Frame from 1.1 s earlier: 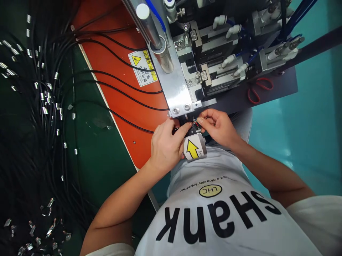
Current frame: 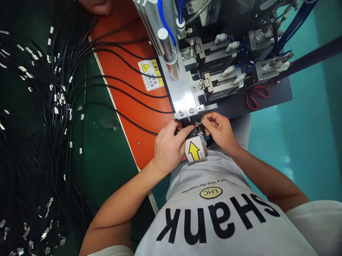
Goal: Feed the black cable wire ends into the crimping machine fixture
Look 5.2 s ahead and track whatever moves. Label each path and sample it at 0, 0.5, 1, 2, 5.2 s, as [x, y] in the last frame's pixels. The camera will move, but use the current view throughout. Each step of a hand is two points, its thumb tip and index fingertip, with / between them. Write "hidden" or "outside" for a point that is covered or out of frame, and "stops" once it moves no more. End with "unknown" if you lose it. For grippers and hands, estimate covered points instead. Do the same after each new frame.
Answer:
left hand: [185, 134]/[193, 127] [185, 134]/[193, 127] [185, 134]/[189, 128] [180, 134]/[185, 130] outside

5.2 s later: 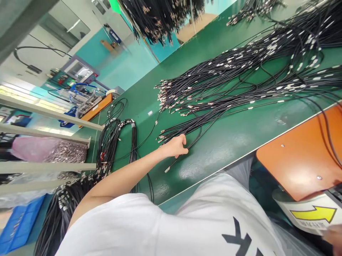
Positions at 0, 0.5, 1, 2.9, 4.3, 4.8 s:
black cable with stripped wire ends: hidden hidden hidden [229, 135] [267, 119] [293, 125]
bundle of black cables: [240, 102] [242, 102] [245, 100] [239, 94] stops
left hand: [186, 151]/[186, 146] [198, 140]/[203, 141] [201, 134]/[203, 137] [214, 152]/[217, 144] [221, 137]/[223, 135] [213, 75]/[213, 70]

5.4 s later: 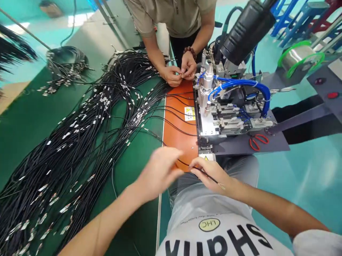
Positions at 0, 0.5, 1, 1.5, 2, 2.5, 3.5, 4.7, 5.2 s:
black cable with stripped wire ends: [163, 142] [166, 144] [176, 143] stops
left hand: [173, 163]/[173, 153] [185, 156]/[189, 152] [210, 159]/[213, 154] [209, 152]/[210, 154] [209, 152]/[210, 154] [212, 151]/[212, 151] [212, 151]/[211, 153] stops
right hand: [196, 172]/[192, 171] [209, 162]/[208, 157] [216, 157]/[214, 157] [220, 154]/[215, 147] [216, 152]/[215, 150] [212, 154]/[213, 156] [215, 149]/[216, 150] [214, 155]/[215, 158] [215, 151]/[214, 152]

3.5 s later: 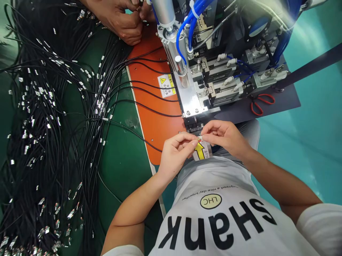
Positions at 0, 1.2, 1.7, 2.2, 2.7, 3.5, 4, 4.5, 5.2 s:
black cable with stripped wire ends: [143, 140] [145, 141] [144, 142] [145, 141] [145, 141] [145, 141] [145, 127] [146, 125] [145, 124]
left hand: [197, 141]/[197, 143] [199, 143]/[196, 143] [199, 142]/[196, 144] [199, 141]/[196, 142] [199, 141]/[196, 143] [199, 141]/[197, 142] [190, 130]/[194, 126] [190, 130]/[197, 125] [190, 131]/[197, 125]
right hand: [202, 138]/[203, 137] [202, 144]/[203, 147] [202, 140]/[201, 141] [199, 144]/[201, 140] [199, 141]/[200, 140] [202, 137]/[202, 140] [203, 123]/[205, 125] stops

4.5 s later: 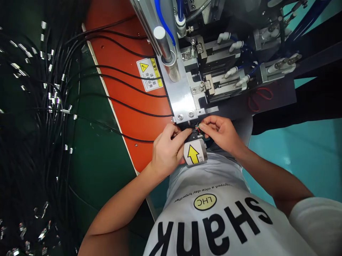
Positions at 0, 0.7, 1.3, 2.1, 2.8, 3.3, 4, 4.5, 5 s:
black cable with stripped wire ends: [122, 135] [121, 134] [119, 133] [119, 134] [120, 134] [117, 132] [112, 137] [115, 132] [117, 130]
left hand: [182, 138]/[191, 131] [182, 138]/[192, 131] [182, 138]/[192, 131] [183, 139]/[193, 130] [184, 139]/[193, 130] [183, 139]/[193, 131] [195, 151]/[200, 149] [193, 146]/[195, 140] [184, 139]/[193, 132]
right hand: [198, 126]/[201, 129] [200, 126]/[201, 128] [199, 126]/[201, 128] [200, 126]/[202, 128] [199, 126]/[201, 130] [205, 127]/[204, 130] [200, 143]/[201, 147] [203, 137]/[205, 140] [200, 126]/[202, 128]

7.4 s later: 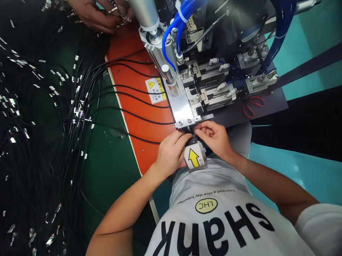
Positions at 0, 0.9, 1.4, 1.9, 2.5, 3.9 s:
black cable with stripped wire ends: [129, 134] [127, 134] [117, 138] [125, 136] [125, 135] [113, 136]
left hand: [184, 142]/[191, 136] [189, 145]/[192, 136] [187, 145]/[191, 138] [185, 143]/[191, 136] [182, 144]/[190, 137] [169, 158]/[177, 144]
right hand: [196, 130]/[195, 130] [199, 136]/[198, 138] [198, 134]/[199, 136] [199, 132]/[200, 135] [201, 129]/[200, 134] [210, 138]/[206, 139]

